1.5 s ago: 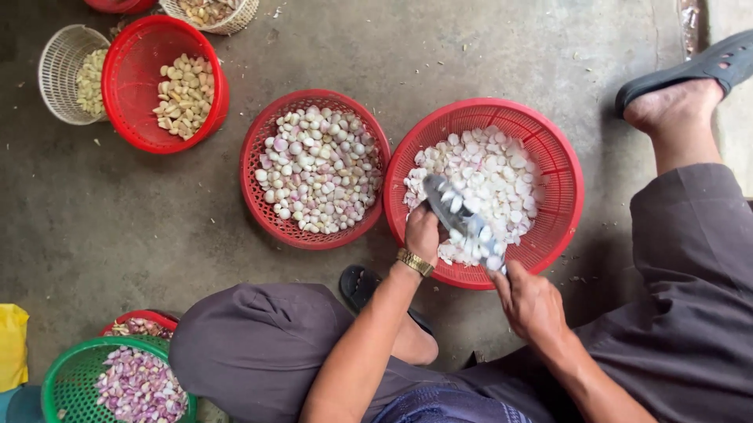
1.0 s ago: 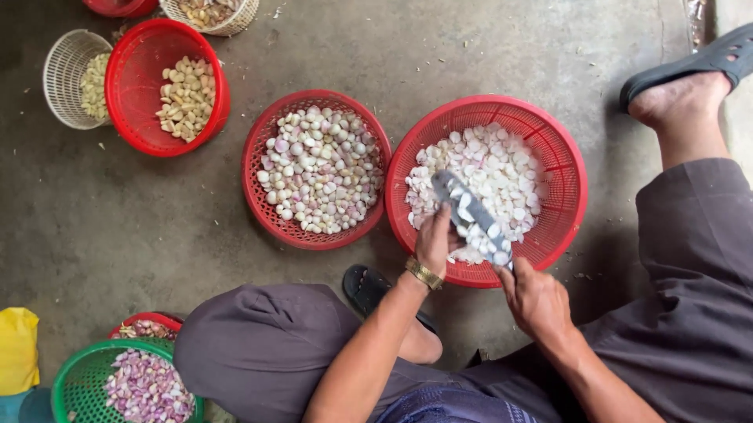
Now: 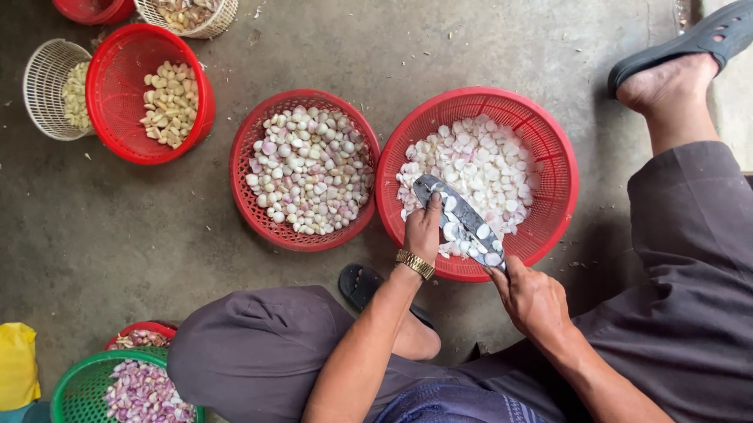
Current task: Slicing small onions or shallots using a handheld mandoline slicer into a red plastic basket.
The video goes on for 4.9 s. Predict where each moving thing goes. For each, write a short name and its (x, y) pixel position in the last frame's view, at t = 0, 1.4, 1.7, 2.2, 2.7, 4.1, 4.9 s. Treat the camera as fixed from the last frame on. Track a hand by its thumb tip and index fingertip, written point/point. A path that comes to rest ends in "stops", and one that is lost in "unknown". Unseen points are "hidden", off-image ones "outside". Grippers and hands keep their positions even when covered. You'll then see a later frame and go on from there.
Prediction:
handheld mandoline slicer: (460, 220) (462, 216) (463, 215) (465, 220) (468, 213) (493, 204) (472, 207)
left hand: (435, 198)/(442, 228) (453, 192)/(451, 212) (448, 201)/(444, 233) (447, 194)/(458, 203) (450, 204)/(453, 224) (319, 164)/(314, 162) (389, 175)/(389, 164)
right hand: (491, 272)/(511, 280) (493, 270)/(511, 279) (493, 268)/(513, 278) (493, 274)/(511, 284) (496, 267)/(516, 277) (515, 264)/(523, 268) (490, 264)/(502, 270)

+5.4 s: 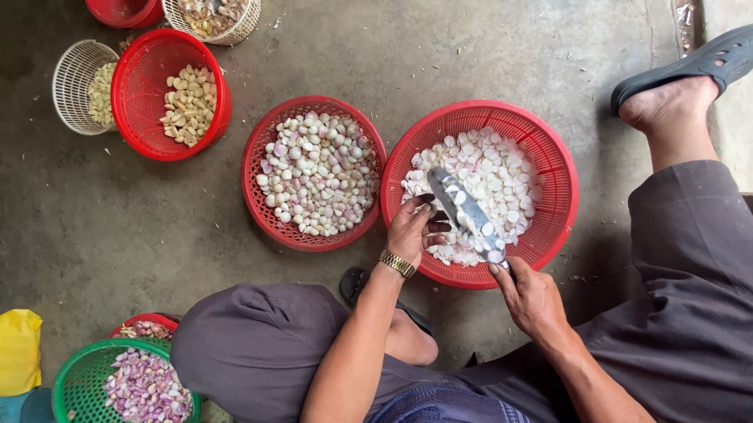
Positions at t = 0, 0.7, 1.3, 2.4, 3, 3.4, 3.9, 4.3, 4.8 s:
handheld mandoline slicer: (467, 215) (464, 221) (471, 211) (462, 224) (478, 203) (467, 209) (470, 201) (475, 196) (474, 195)
left hand: (426, 206)/(429, 199) (434, 199)/(446, 210) (460, 213)/(468, 223) (448, 203)/(446, 217) (447, 215)/(448, 212) (457, 204)/(445, 183) (489, 222)/(474, 213) (463, 232)/(465, 230) (462, 228)/(464, 221)
right hand: (492, 267)/(501, 275) (490, 274)/(507, 281) (492, 261)/(508, 272) (489, 276)/(507, 285) (501, 256)/(514, 262) (499, 259)/(512, 245) (500, 256)/(515, 242) stops

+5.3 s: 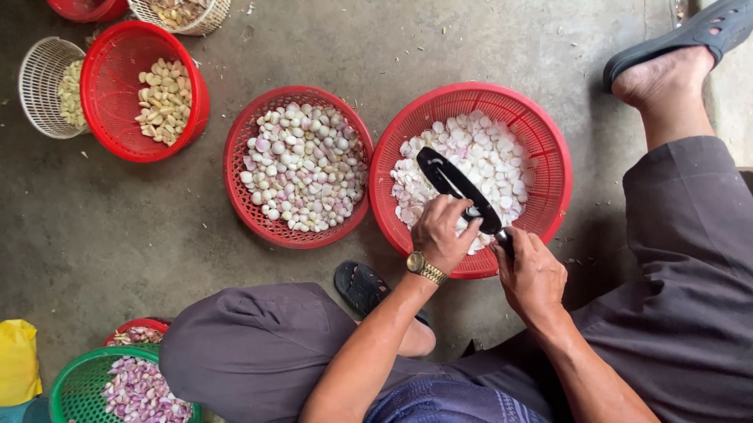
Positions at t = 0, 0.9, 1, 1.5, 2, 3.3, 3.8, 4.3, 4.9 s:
handheld mandoline slicer: (460, 192) (465, 198) (464, 199) (473, 192) (455, 217) (461, 211) stops
left hand: (476, 220)/(470, 206) (341, 133)/(334, 124) (341, 132)/(338, 120) (373, 153)/(374, 146) (424, 204)/(432, 199) (443, 202)/(451, 213) (442, 196)/(442, 216) (440, 196)/(439, 207) (446, 205)/(445, 212)
right hand: (495, 247)/(507, 231) (496, 256)/(509, 244) (494, 256)/(509, 245) (490, 251)/(499, 252) (487, 267)/(502, 268) (490, 262)/(508, 267) (491, 265)/(507, 273) stops

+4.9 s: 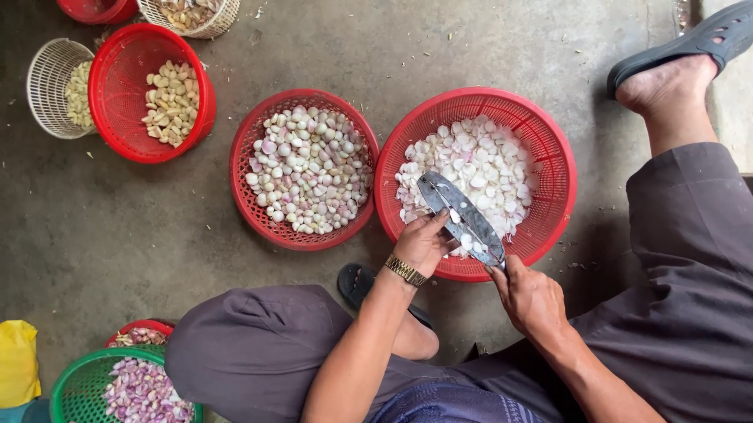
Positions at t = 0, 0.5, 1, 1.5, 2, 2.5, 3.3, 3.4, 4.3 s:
handheld mandoline slicer: (462, 219) (475, 203) (475, 207) (462, 206) (465, 200) (457, 218) (457, 220) (461, 219) (479, 194)
left hand: (447, 209)/(447, 216) (434, 207)/(435, 206) (351, 161)/(350, 156) (381, 168)/(387, 167) (439, 207)/(453, 214) (436, 199)/(438, 208) (446, 208)/(433, 219) (448, 206)/(436, 221) (348, 179)/(350, 172)
right hand: (493, 271)/(510, 278) (500, 256)/(514, 263) (497, 258)/(508, 264) (490, 259)/(500, 261) (488, 250)/(504, 258) (487, 269)/(503, 278) (488, 271)/(506, 278) (491, 271)/(508, 277) (505, 252)/(518, 248)

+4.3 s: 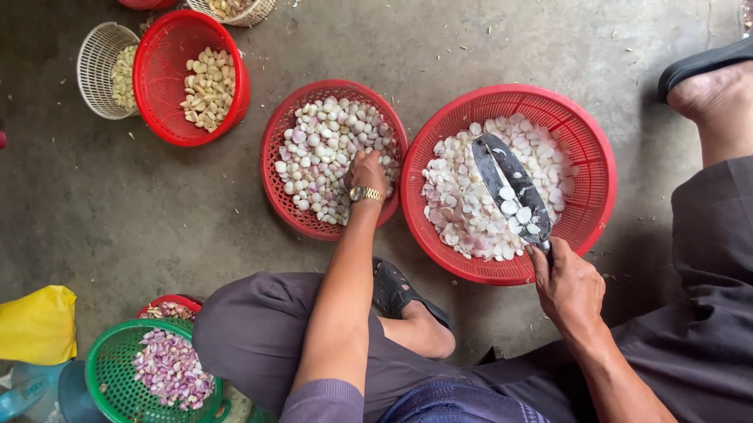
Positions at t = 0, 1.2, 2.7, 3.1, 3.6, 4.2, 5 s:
handheld mandoline slicer: (512, 189) (499, 188) (508, 193) (507, 194) (505, 196) (476, 210) (486, 211)
left hand: (377, 165)/(379, 158) (476, 194)/(492, 208) (453, 188)/(455, 181) (372, 157)/(365, 151) (377, 141)/(383, 150) (440, 180)/(441, 176) (458, 201)/(466, 196)
right hand: (533, 251)/(548, 249) (520, 246)/(534, 248) (531, 252)/(544, 255) (528, 252)/(538, 255) (522, 251)/(532, 256) (508, 263)/(520, 260) (512, 267)/(526, 278)

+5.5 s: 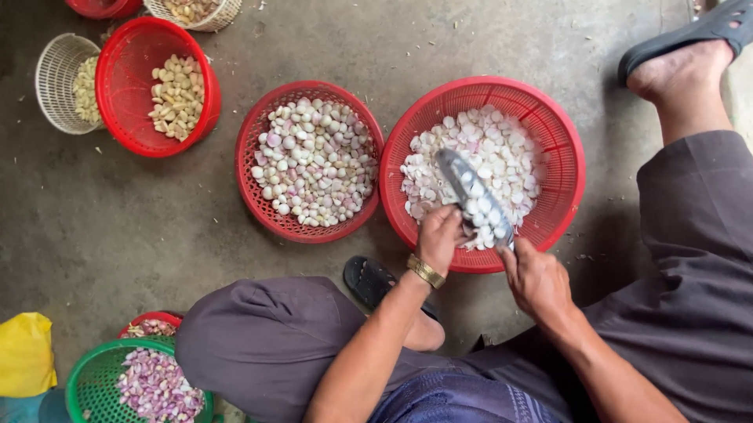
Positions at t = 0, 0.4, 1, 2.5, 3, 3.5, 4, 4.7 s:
handheld mandoline slicer: (475, 197) (478, 193) (473, 210) (477, 196) (465, 210) (485, 194) (483, 194) (456, 214)
left hand: (455, 212)/(468, 211) (456, 208)/(469, 211) (448, 189)/(461, 204) (475, 211)/(482, 222) (451, 195)/(451, 218) (433, 185)/(432, 186) (365, 174)/(362, 165) (408, 172)/(426, 181)
right hand: (501, 250)/(515, 261) (501, 247)/(516, 259) (500, 262)/(516, 271) (500, 251)/(516, 261) (495, 261)/(512, 266) (508, 245)/(522, 258) (507, 246)/(517, 254) (490, 263)/(504, 260)

